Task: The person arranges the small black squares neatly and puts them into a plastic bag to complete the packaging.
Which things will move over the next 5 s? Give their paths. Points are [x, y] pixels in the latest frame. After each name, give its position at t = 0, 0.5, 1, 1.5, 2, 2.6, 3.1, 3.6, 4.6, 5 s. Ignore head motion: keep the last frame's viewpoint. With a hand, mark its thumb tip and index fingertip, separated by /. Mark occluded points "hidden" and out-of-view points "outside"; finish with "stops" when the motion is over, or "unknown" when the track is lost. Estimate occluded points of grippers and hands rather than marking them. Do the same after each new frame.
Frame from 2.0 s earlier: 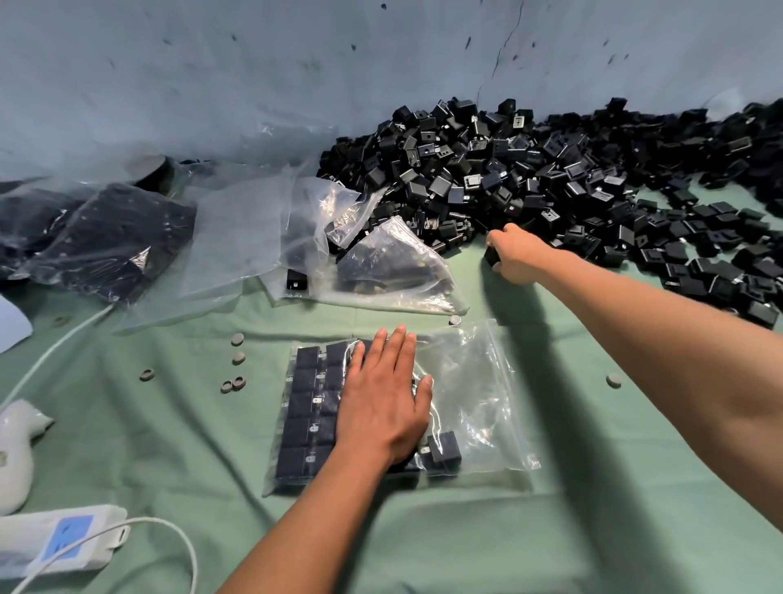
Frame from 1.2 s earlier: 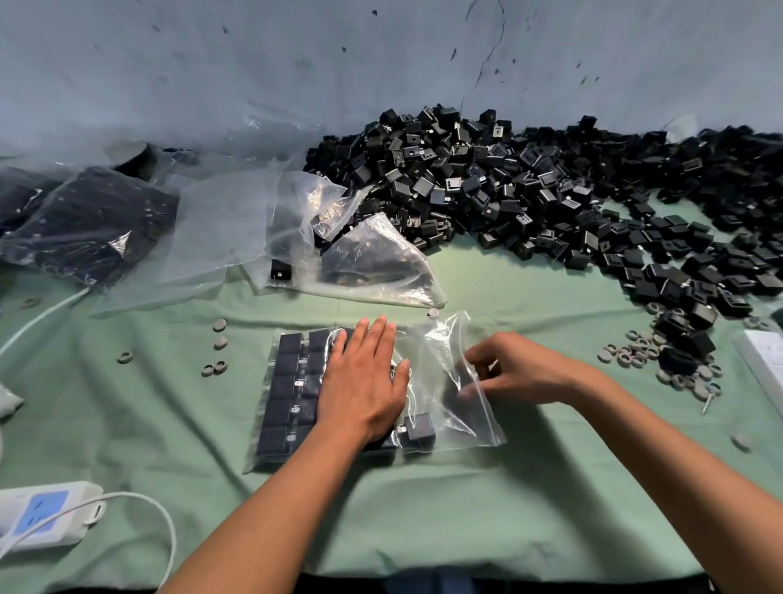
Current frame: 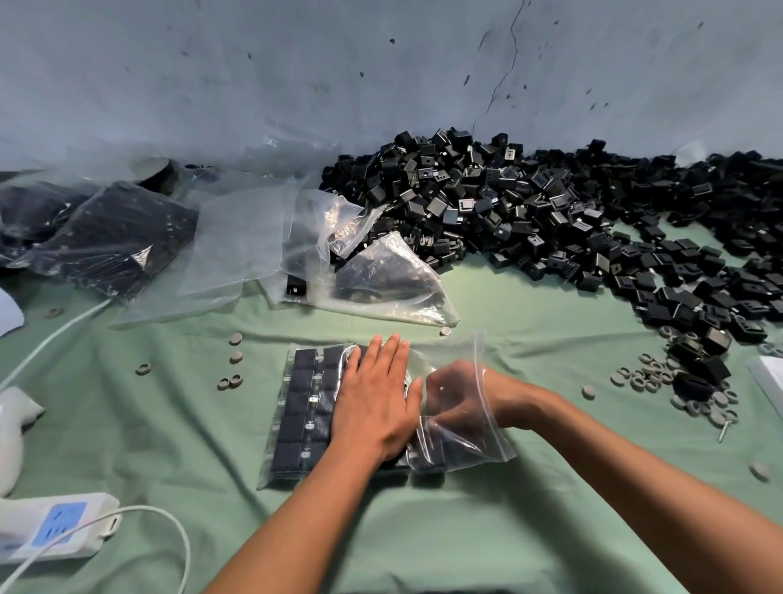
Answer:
small black cube: hidden [537, 271] [534, 286] [459, 388] [431, 394] [428, 403] stops
small black cube: hidden hidden hidden hidden hidden hidden [539, 278] [524, 292] [484, 381] [461, 380]
right hand: [432, 425]/[440, 416] [534, 287]/[533, 273] [517, 303]/[541, 288] [465, 393]/[452, 383] [442, 401]/[437, 384] [428, 411]/[422, 390] [537, 290]/[537, 282] [514, 305]/[516, 299] [454, 376]/[447, 377] [460, 366]/[451, 381]

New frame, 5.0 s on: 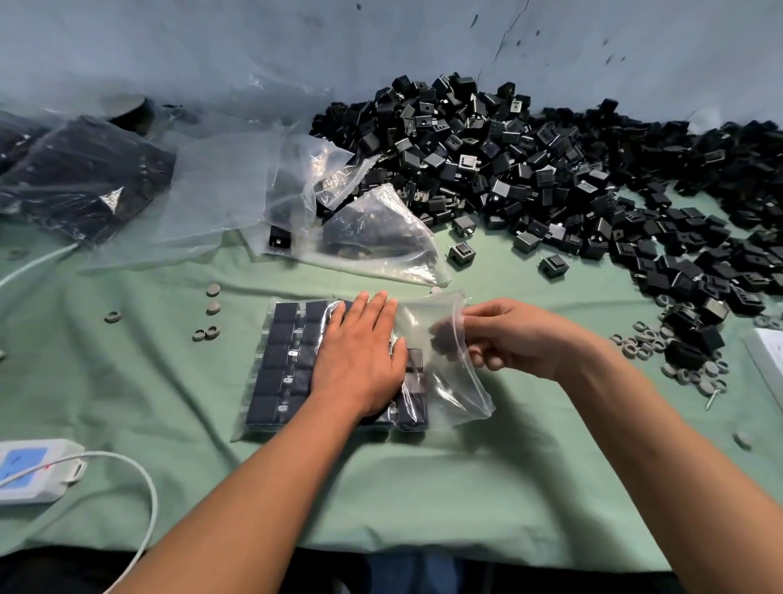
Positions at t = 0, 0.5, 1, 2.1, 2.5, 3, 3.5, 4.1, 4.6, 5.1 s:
small black cube: [449, 339] [483, 347] [444, 326] hidden hidden [410, 335] stops
small black cube: [553, 266] [553, 266] [553, 266] [553, 266] [553, 266] [553, 266] [553, 266] [549, 276] [513, 314] [480, 344]
left hand: [403, 335]/[393, 293] [403, 333]/[392, 294] [404, 334]/[393, 293] [439, 354]/[427, 356] [441, 360]/[431, 356] [355, 303]/[353, 297] [353, 301]/[335, 306] [408, 314]/[394, 300] [454, 322]/[504, 317] [465, 319]/[466, 317]
right hand: [449, 324]/[438, 340] [472, 328]/[479, 355] [439, 338]/[437, 324] [431, 347]/[425, 339] [427, 341]/[427, 338] [407, 339]/[412, 329] [440, 330]/[441, 328] [538, 293]/[540, 288] [516, 313]/[496, 300] [470, 341]/[464, 340]

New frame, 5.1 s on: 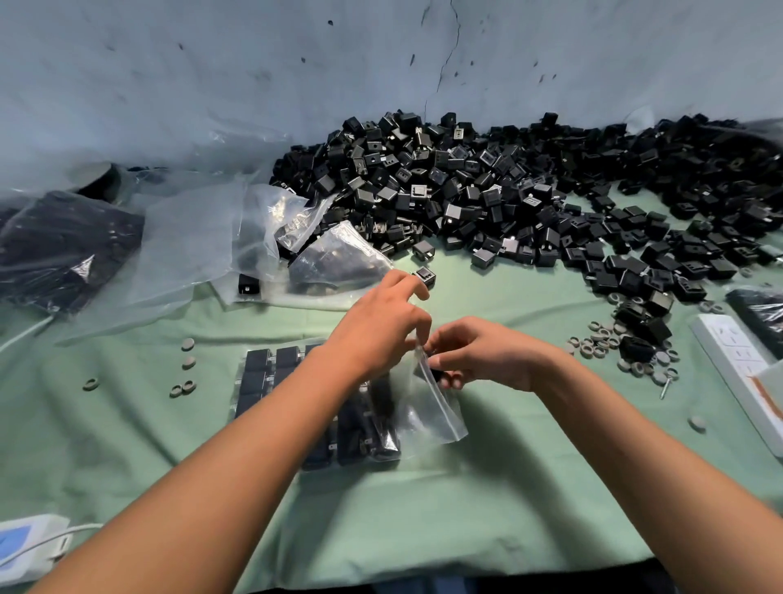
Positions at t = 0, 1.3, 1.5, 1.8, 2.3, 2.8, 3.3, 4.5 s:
small black cube: [437, 367] [376, 344] [375, 346] [374, 347] [381, 348] hidden hidden hidden
small black cube: [423, 278] [423, 278] [423, 278] [423, 278] [423, 278] [423, 283] [458, 345] [419, 430]
left hand: [424, 345]/[424, 342] [369, 355]/[363, 340] [370, 358]/[361, 338] [368, 358]/[360, 343] [376, 358]/[376, 335] [373, 358]/[374, 328] stops
right hand: [431, 364]/[427, 363] [387, 345]/[393, 340] [382, 343]/[384, 340] [390, 345]/[389, 343] [396, 353]/[390, 353] [427, 300]/[413, 277] [448, 344]/[440, 350] [421, 429]/[426, 419]

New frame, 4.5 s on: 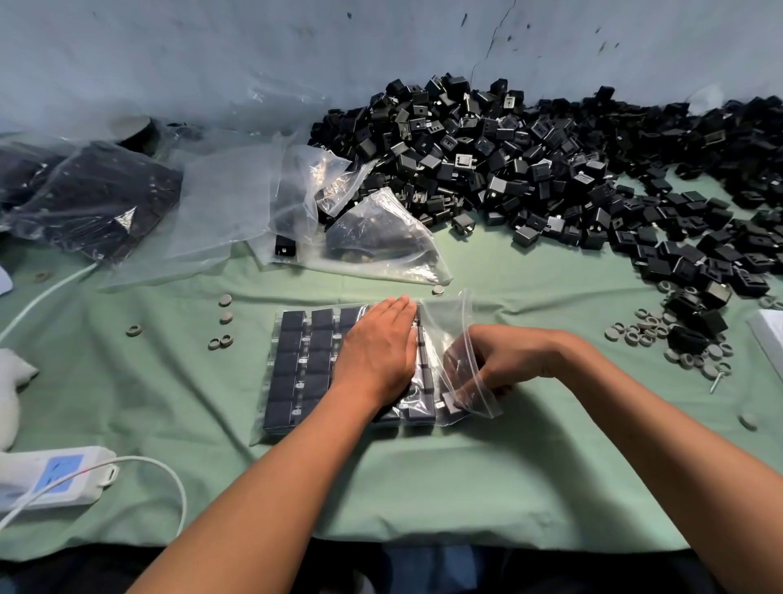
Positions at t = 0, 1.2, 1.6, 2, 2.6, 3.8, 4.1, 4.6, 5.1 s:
small black cube: [525, 235] [525, 235] [525, 235] [525, 235] [525, 235] [509, 301] [508, 352] [458, 381] [450, 383]
left hand: [413, 328]/[411, 299] [260, 271]/[269, 278] [291, 301]/[295, 315] [296, 292]/[295, 312] [464, 331]/[430, 291] [464, 342]/[429, 303] [464, 339]/[428, 303] [430, 293]/[428, 297] [318, 256]/[344, 278]
right hand: [457, 401]/[462, 391] [461, 404]/[469, 396] [468, 396]/[472, 392] [466, 394]/[455, 378] [466, 411]/[477, 392] [491, 302]/[489, 283] [483, 376]/[479, 348] [459, 379]/[457, 371] [462, 357]/[461, 356]

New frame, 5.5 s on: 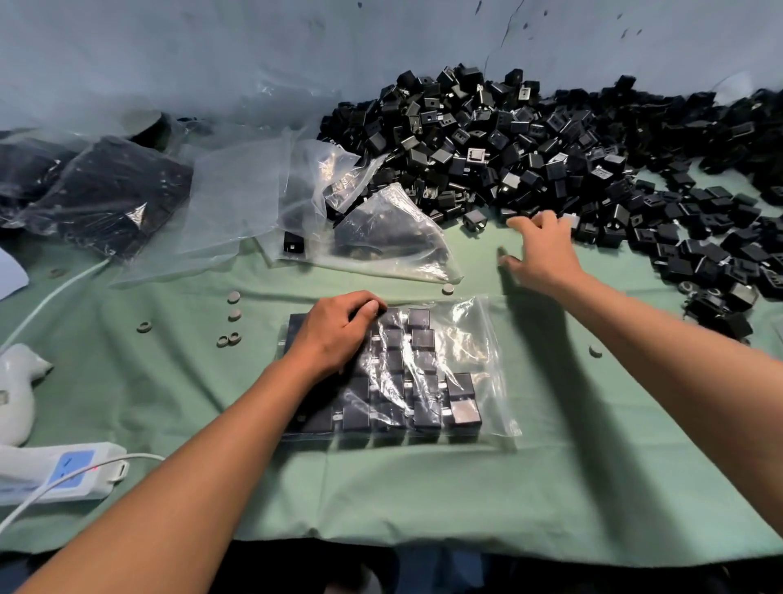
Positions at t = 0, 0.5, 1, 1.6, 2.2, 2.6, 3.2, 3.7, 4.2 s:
small black cube: [526, 223] [506, 224] [536, 268] [508, 338] [509, 346] [460, 360] [455, 356] stops
small black cube: hidden hidden [545, 246] [545, 246] [545, 246] [545, 246] [545, 246] [512, 295] [505, 311]
left hand: [374, 302]/[384, 307] [373, 298]/[380, 307] [350, 276]/[362, 287] [409, 295]/[427, 287] [479, 314]/[487, 312] [479, 302]/[486, 299] [480, 300]/[484, 296] stops
right hand: [502, 255]/[512, 224] [494, 236]/[496, 226] [525, 278]/[521, 269] [502, 356]/[490, 326] [494, 356]/[486, 337] [473, 362]/[467, 356] [515, 289]/[509, 289] [506, 309]/[503, 286] [475, 316]/[480, 307]

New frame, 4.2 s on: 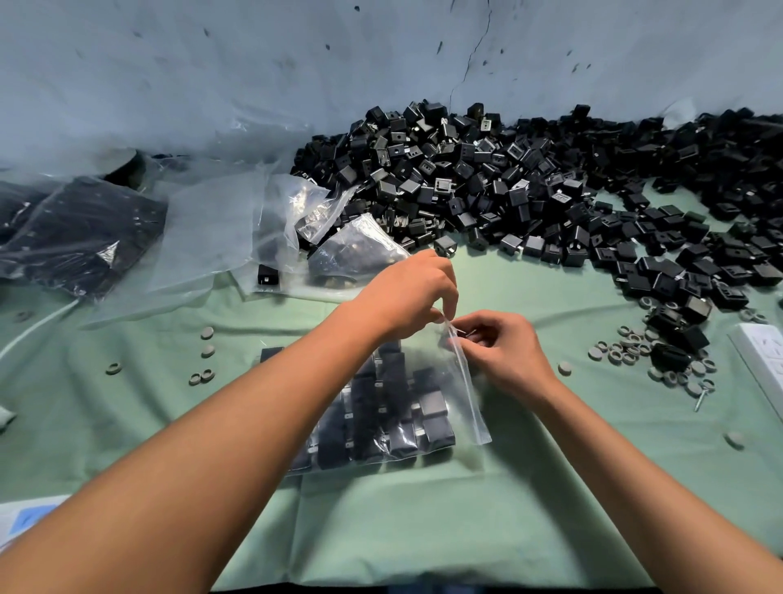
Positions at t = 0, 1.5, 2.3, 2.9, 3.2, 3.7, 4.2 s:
small black cube: [472, 336] [430, 358] [425, 360] stops
small black cube: [445, 246] [445, 246] [445, 246] [445, 246] [442, 245] [482, 302] [468, 340]
right hand: [445, 341]/[449, 332] [424, 355]/[423, 354] [417, 357]/[409, 351] [477, 289]/[477, 293] [457, 261]/[442, 233] [466, 309]/[478, 295] [447, 347]/[443, 334]

